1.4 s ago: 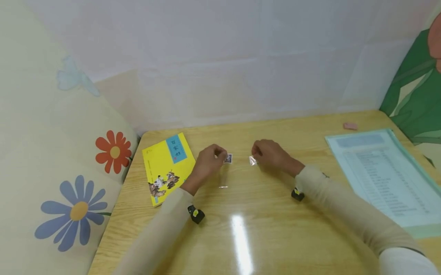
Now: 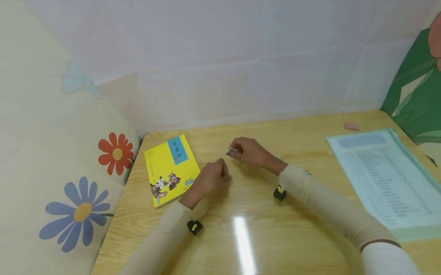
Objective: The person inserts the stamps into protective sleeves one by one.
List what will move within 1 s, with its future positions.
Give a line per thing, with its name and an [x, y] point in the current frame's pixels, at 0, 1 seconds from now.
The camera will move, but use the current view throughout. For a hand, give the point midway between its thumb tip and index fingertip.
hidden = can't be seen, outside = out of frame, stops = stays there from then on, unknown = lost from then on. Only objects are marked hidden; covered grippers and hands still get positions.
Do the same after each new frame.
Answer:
left hand: [214, 174] [219, 162]

